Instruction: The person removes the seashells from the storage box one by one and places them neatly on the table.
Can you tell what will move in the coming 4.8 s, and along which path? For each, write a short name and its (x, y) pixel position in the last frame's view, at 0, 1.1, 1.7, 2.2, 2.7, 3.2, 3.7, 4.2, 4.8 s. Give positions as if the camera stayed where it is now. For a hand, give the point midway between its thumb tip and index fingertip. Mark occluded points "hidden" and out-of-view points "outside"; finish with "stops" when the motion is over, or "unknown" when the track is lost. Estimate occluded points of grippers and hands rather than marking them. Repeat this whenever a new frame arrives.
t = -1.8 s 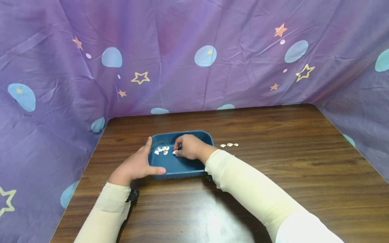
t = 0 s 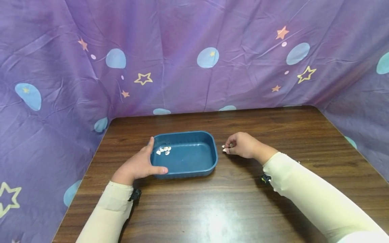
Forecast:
right hand: (231, 150) (232, 151) (222, 136) (197, 139) (181, 145) (175, 147) (171, 147) (173, 150) (176, 152)

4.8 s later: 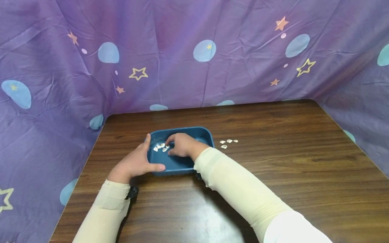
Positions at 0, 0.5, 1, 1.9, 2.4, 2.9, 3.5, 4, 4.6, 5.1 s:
small white seashell: (167, 147) (171, 151) (171, 153) (171, 153) (171, 152) (168, 148) (184, 135) (219, 133) (231, 145) (231, 147)
right hand: (174, 149) (177, 151) (177, 152) (178, 153) (178, 152) (174, 148) (190, 136) (223, 134) (235, 145) (235, 146)

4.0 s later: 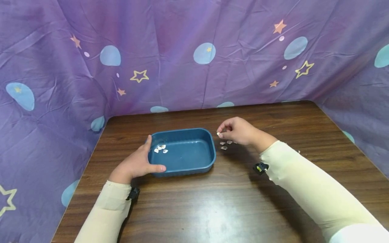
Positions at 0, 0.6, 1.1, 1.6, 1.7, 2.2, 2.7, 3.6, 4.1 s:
small white seashell: (219, 134) (231, 146) stops
right hand: (223, 135) (235, 146) (235, 147) (237, 148) (237, 147) (224, 137) (196, 137) (175, 146) (170, 149)

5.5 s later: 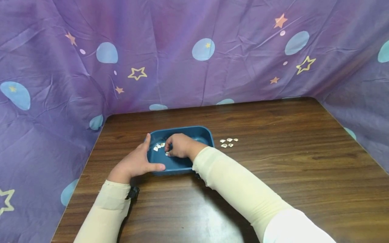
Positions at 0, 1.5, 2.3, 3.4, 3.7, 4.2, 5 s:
small white seashell: (167, 154) (170, 155) (169, 155) (166, 148) (169, 144) (196, 131) (236, 141)
right hand: (173, 153) (178, 153) (177, 155) (174, 149) (177, 145) (203, 132) (241, 141)

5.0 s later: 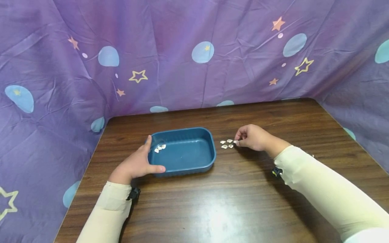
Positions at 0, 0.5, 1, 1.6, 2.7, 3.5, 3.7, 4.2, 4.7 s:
right hand: (241, 142) (242, 146) (238, 141) (201, 134) (172, 145) (166, 147) (168, 147) (170, 149) (173, 152)

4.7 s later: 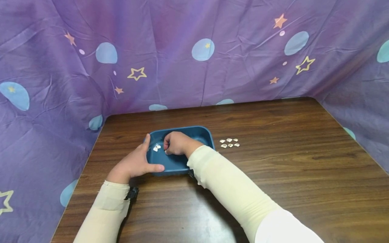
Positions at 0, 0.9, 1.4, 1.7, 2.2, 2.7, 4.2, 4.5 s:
small white seashell: (165, 151) (167, 153) (167, 152) (166, 152) (167, 152) (163, 147) (223, 142) (224, 150)
right hand: (173, 152) (174, 152) (175, 152) (174, 153) (175, 152) (171, 148) (229, 143) (230, 150)

